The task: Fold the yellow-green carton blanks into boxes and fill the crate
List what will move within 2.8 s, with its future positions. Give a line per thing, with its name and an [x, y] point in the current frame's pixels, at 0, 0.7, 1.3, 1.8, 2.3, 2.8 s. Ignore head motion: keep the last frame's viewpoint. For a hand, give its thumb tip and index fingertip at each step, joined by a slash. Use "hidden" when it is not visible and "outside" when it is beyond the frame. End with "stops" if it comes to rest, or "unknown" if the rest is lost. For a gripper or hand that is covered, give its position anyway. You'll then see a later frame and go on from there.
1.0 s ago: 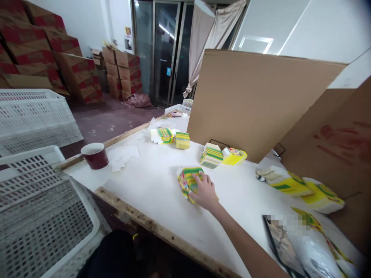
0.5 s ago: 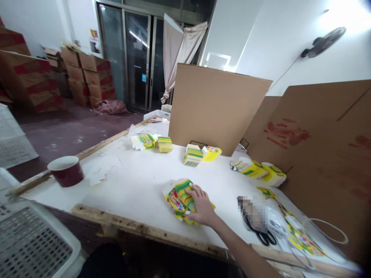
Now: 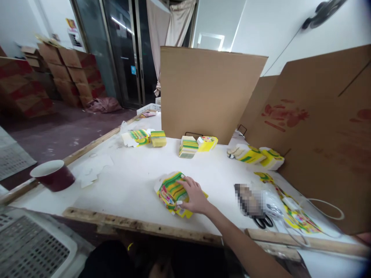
stack of yellow-green carton blanks: [176, 194] [180, 194] [165, 199] [165, 196] [168, 196] [158, 196]
left hand: [171, 260]/[171, 258] [164, 197]/[154, 192] [157, 189]/[160, 188] unknown
right hand: [178, 207]/[177, 182] [193, 193]/[184, 189] [184, 198]/[170, 186] [173, 194]/[164, 184] [176, 200]/[169, 180] [179, 187]/[169, 180]

